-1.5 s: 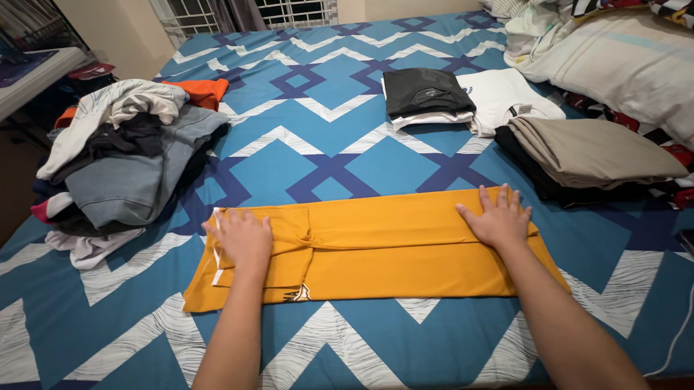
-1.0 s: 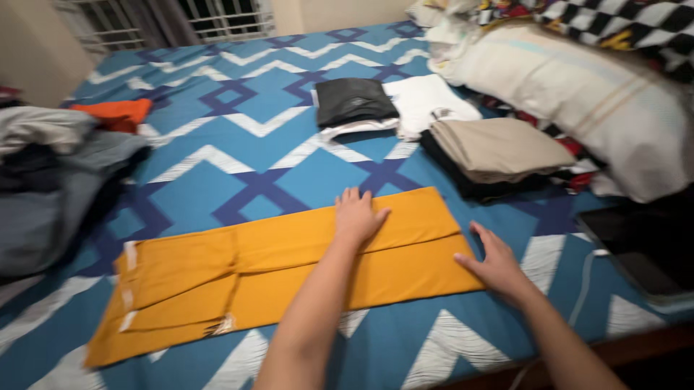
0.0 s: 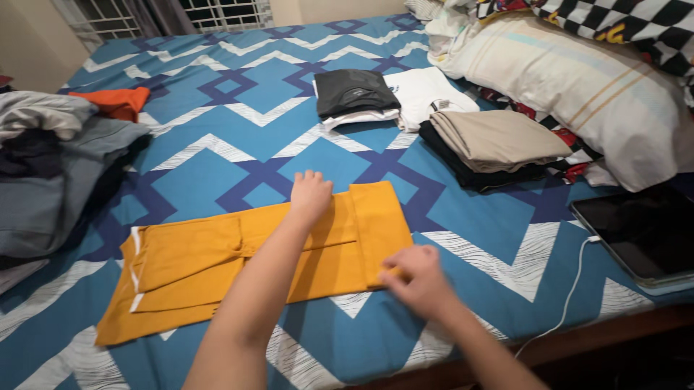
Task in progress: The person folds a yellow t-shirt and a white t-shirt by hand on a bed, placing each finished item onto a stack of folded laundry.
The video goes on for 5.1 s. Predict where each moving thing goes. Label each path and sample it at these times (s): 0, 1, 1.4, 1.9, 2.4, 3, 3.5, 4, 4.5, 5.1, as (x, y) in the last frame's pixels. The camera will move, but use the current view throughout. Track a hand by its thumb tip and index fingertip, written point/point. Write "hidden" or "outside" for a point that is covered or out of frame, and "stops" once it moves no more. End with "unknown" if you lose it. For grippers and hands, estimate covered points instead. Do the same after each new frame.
yellow t-shirt: (276, 258) (269, 261) (266, 258) (262, 262) (269, 262) (274, 258) (264, 262) (241, 265) (230, 259) (213, 269)
left hand: (324, 193)/(325, 191) (366, 223)/(339, 202) (355, 196)/(345, 195) (352, 178)/(346, 172) (372, 218)/(351, 196) (386, 258)/(347, 204) (357, 258)/(343, 233) (317, 177)/(320, 192) (210, 196)/(210, 195) (148, 217)/(142, 232)
right hand: (384, 276)/(388, 266) (388, 224)/(386, 207) (357, 239)/(363, 212) (357, 240)/(358, 212) (371, 211)/(371, 192) (375, 233)/(384, 204) (392, 260)/(415, 245) (350, 236)/(354, 229) (168, 315)/(168, 302) (102, 354)/(109, 336)

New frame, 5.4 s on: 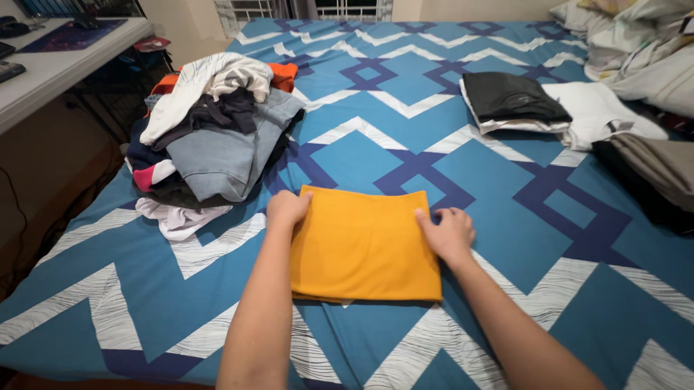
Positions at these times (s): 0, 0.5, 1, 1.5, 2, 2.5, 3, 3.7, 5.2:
yellow t-shirt: (364, 245) (440, 221) (452, 221) (455, 219) (463, 214) (461, 220) (459, 213) (463, 215) (457, 216)
left hand: (309, 194)/(291, 202) (375, 170)/(358, 174) (424, 183)/(414, 168) (441, 192)/(414, 171) (441, 267)/(439, 242) (437, 249)/(437, 249) (449, 217)/(416, 189) (467, 240)/(402, 194) (421, 244)/(390, 238)
right hand: (414, 214)/(435, 210) (505, 185)/(514, 180) (431, 200)/(434, 181) (476, 196)/(488, 178) (464, 262)/(465, 248) (462, 260)/(462, 257) (455, 236)/(473, 204) (422, 181)/(422, 167) (398, 184)/(405, 168)

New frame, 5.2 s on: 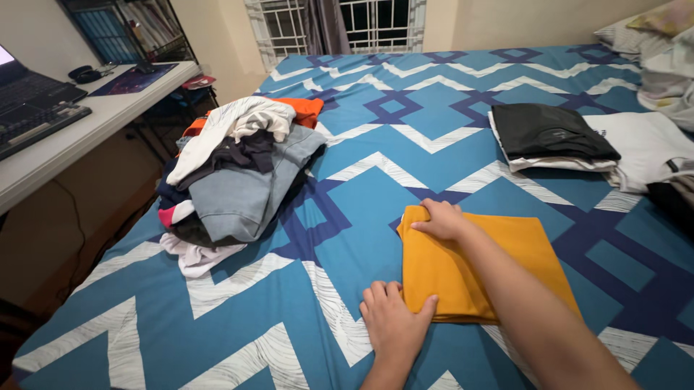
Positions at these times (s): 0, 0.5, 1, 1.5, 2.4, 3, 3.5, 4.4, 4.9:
yellow t-shirt: (477, 265) (492, 261) (535, 282) (508, 250) (505, 263) (506, 258) (506, 258) (499, 253) (510, 262)
left hand: (433, 299)/(400, 289) (437, 286)/(431, 274) (480, 175)/(482, 166) (445, 275)/(446, 256) (320, 240)/(322, 238) (455, 255)/(443, 259) (464, 241)/(460, 228) (484, 244)/(468, 221) (458, 268)/(445, 270)
right hand: (413, 225)/(421, 208) (484, 204)/(490, 190) (652, 190)/(628, 185) (598, 291)/(593, 277) (566, 274)/(581, 280) (566, 273)/(578, 282) (552, 246)/(552, 227) (524, 255)/(535, 233) (571, 279)/(581, 278)

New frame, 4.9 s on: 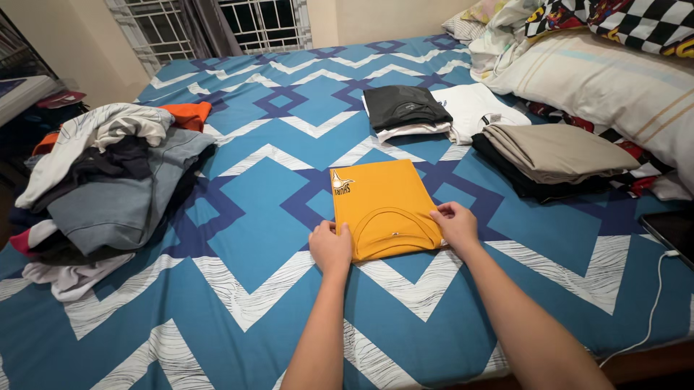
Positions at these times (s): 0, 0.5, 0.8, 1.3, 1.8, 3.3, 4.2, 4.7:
yellow t-shirt: (385, 210) (384, 209) (385, 209) (384, 209) (380, 211) (400, 166) (403, 100) (403, 100)
left hand: (344, 224)/(335, 229) (341, 221)/(337, 225) (339, 218)/(335, 227) (338, 222)/(334, 231) (372, 188)/(358, 173) (354, 159)/(329, 144) (372, 152)/(366, 149) (362, 195)/(356, 191)
right hand: (431, 212)/(439, 211) (434, 207)/(437, 207) (434, 207)/(437, 206) (440, 208)/(443, 206) (378, 190)/(383, 172) (456, 149)/(447, 144) (433, 149)/(440, 143) (393, 200)/(404, 181)

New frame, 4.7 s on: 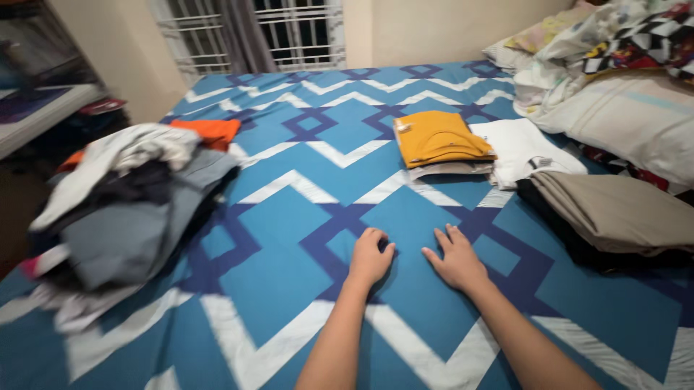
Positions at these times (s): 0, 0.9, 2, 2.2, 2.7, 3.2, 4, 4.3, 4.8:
white t-shirt with blue print: (125, 152) (125, 152) (222, 192) (255, 210) (394, 264) (419, 309) (352, 310) (346, 294) (375, 269)
left hand: (393, 244)/(386, 238) (135, 200)/(133, 198) (252, 220)/(253, 209) (301, 238)/(301, 237) (304, 277)/(290, 235) (326, 263)/(303, 255) (443, 311)/(432, 254) (440, 249)/(442, 231) (344, 191)/(339, 186)
right hand: (427, 251)/(439, 229) (333, 272)/(344, 253) (320, 276)/(329, 237) (302, 269)/(309, 234) (467, 254)/(445, 251) (584, 256)/(571, 249) (478, 294)/(480, 279) (474, 313)/(494, 306) (464, 247)/(452, 242)

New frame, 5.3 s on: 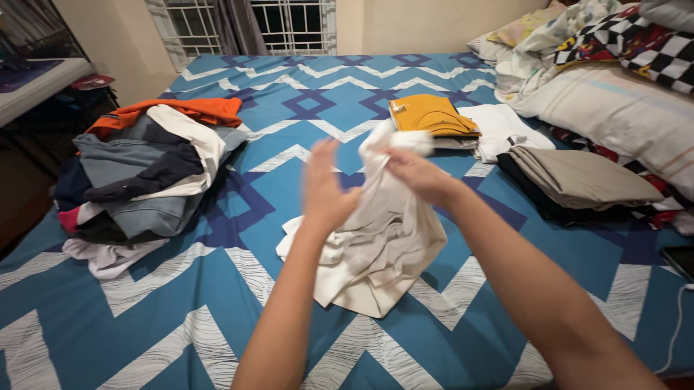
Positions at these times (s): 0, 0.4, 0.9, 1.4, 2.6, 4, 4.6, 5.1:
white t-shirt with blue print: (374, 233) (375, 240) (393, 218) (388, 259) (392, 194) (393, 206) (380, 205) (384, 202)
left hand: (356, 187)/(334, 142) (358, 201)/(351, 193) (329, 207)/(319, 209) (289, 232)/(273, 233) (288, 107)/(287, 85) (318, 168)/(325, 178) (267, 194)/(256, 203) (293, 217)/(289, 204)
right hand: (388, 166)/(374, 156) (449, 203)/(438, 187) (495, 188)/(491, 176) (512, 235)/(510, 228) (485, 146)/(494, 149) (395, 217)/(404, 199) (395, 217)/(402, 199) (489, 261)/(489, 243)

